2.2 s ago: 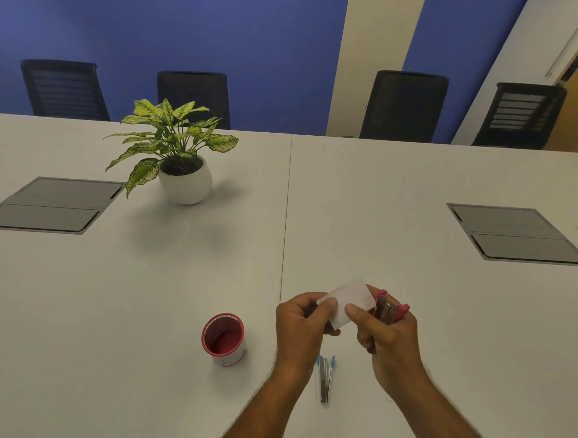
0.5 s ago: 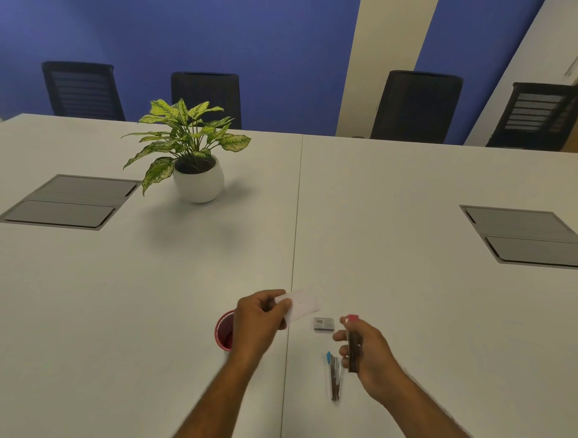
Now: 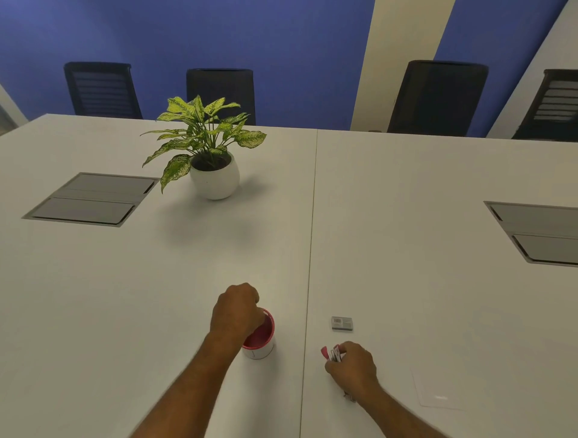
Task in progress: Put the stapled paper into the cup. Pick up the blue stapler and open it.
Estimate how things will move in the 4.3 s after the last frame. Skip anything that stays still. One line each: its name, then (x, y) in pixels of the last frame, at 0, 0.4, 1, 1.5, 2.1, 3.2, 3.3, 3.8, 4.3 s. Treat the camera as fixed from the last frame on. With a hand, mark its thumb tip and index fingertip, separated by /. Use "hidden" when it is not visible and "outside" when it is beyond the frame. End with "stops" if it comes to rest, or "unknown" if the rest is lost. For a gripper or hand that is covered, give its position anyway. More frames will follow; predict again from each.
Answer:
pink stapler: (335, 359) (325, 359) (327, 364) (327, 361) (338, 380) stops
blue stapler: hidden hidden hidden hidden (355, 370) (351, 355) (353, 356) (359, 363) (368, 356)
left hand: (253, 312)/(254, 302) (256, 323)/(259, 315) (248, 311)/(248, 305) (255, 316)/(253, 311) (296, 308)/(293, 304) (346, 344)/(353, 332) (348, 344)/(358, 334) (352, 335)/(365, 349) (353, 334)/(363, 348)
right hand: (329, 363)/(333, 358) (325, 357)/(334, 353) (324, 364)/(333, 357) (319, 360)/(334, 347) (341, 370)/(365, 354) (350, 354)/(357, 335) (351, 351)/(354, 340) (353, 351)/(355, 351) (357, 348)/(360, 352)

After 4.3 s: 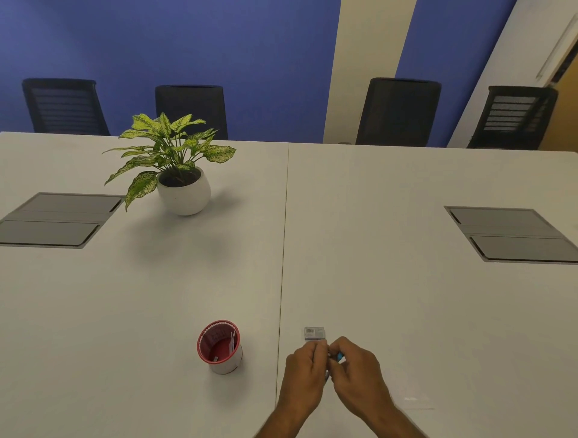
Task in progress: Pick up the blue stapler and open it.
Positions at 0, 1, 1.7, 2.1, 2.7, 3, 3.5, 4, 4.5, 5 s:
blue stapler: (331, 364) (330, 360) (321, 357) (319, 359) (315, 356) (322, 361) (322, 360) (323, 359) (321, 361) (317, 356)
left hand: (320, 342)/(330, 356) (319, 334)/(338, 344) (306, 327)/(327, 334) (325, 336)/(328, 333) (327, 344)/(328, 332) (313, 332)/(332, 336) (308, 342)/(327, 352) (308, 341)/(327, 349) (303, 341)/(320, 344) (294, 331)/(311, 329)
right hand: (325, 357)/(328, 360) (320, 351)/(321, 352) (317, 349)/(316, 351) (320, 354)/(313, 348) (318, 363)/(308, 360) (317, 353)/(313, 346) (316, 345)/(314, 350) (317, 345)/(315, 346) (317, 347)/(317, 348) (320, 341)/(320, 338)

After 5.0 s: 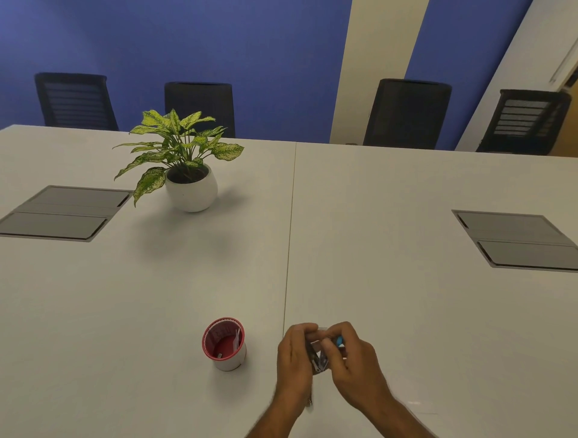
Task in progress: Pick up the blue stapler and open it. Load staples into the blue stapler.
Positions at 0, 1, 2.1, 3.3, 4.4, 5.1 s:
blue stapler: (322, 357) (342, 353) (350, 388) (342, 378) (343, 371) (341, 365)
left hand: (300, 330)/(317, 329) (307, 363)/(315, 349) (319, 346)/(325, 336) (306, 340)/(312, 328) (309, 332)/(308, 320) (320, 344)/(309, 317)
right hand: (326, 342)/(325, 338) (353, 321)/(341, 322) (334, 363)/(322, 371) (343, 371)/(336, 369) (329, 353)/(327, 360) (333, 352)/(327, 356)

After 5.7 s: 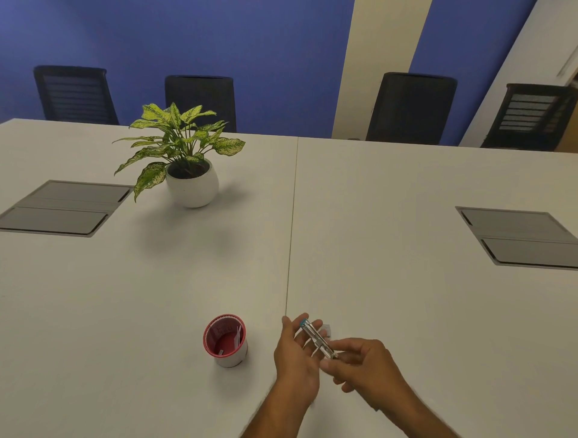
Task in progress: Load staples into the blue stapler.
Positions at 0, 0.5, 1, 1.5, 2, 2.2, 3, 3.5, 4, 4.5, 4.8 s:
blue stapler: (331, 354) (314, 340) (312, 340) (313, 340) (317, 339) (320, 340) (340, 366) (340, 365) (339, 360) (320, 343) (315, 344)
left hand: (287, 317)/(311, 317) (291, 317)/(326, 317) (296, 317)/(329, 317) (296, 320)/(329, 317) (295, 320)/(329, 318) (297, 319)/(327, 319) (330, 337)/(335, 330) (326, 333)/(334, 330) (312, 319)/(331, 324) (300, 325)/(331, 320) (299, 323)/(331, 318)
right hand: (318, 364)/(321, 344) (322, 384)/(321, 347) (333, 373)/(324, 347) (333, 373)/(326, 346) (331, 370)/(331, 343) (323, 375)/(326, 339) (334, 360)/(327, 351) (330, 360)/(327, 352) (326, 361)/(330, 344) (332, 380)/(337, 346) (333, 369)/(331, 345)

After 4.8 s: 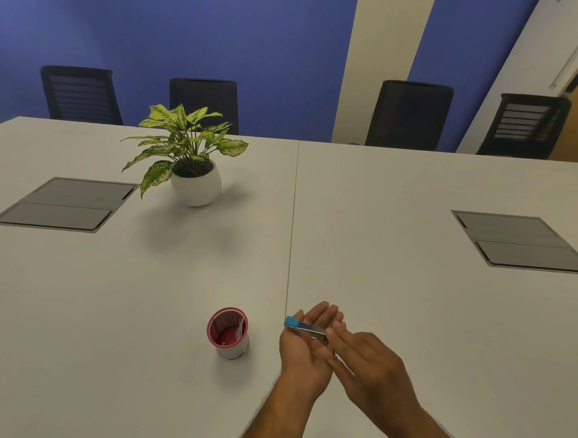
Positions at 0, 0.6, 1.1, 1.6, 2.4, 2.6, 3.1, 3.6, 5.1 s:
blue stapler: (316, 331) (323, 332) (340, 343) (339, 335) (324, 323) (323, 325) (345, 346) stops
left hand: (301, 314)/(332, 309) (301, 312)/(330, 310) (327, 326)/(309, 303) (325, 319)/(314, 303) (303, 312)/(328, 304) (304, 311)/(328, 305) (335, 321)/(326, 307) (332, 324)/(322, 311) (335, 325)/(333, 318)
right hand: (333, 355)/(331, 333) (322, 368)/(326, 334) (329, 346)/(331, 330) (325, 349)/(332, 325) (333, 355)/(337, 321) (329, 362)/(335, 324) (336, 342)/(334, 331) (336, 347)/(335, 331) (334, 349)/(334, 336)

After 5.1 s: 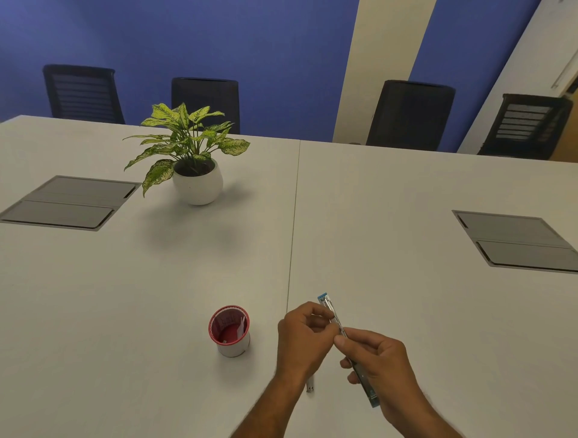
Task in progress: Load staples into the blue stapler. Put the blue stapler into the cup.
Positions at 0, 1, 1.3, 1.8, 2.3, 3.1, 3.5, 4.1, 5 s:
blue stapler: (347, 347) (318, 330) (313, 331) (339, 340) (343, 346) (344, 349) (341, 347) (344, 347) (349, 363)
left hand: (336, 323)/(335, 316) (301, 314)/(320, 308) (299, 310)/(323, 306) (306, 306)/(310, 305) (335, 323)/(330, 312) (332, 323)/(332, 319) (329, 323)/(329, 321) (298, 318)/(299, 318) (234, 324)/(231, 321)
right hand: (336, 347)/(336, 334) (325, 371)/(332, 332) (334, 358)/(331, 330) (327, 344)/(332, 326) (333, 341)/(331, 331) (333, 348)/(332, 337) (334, 346)/(330, 335) (338, 338)/(333, 335) (349, 375)/(346, 378)

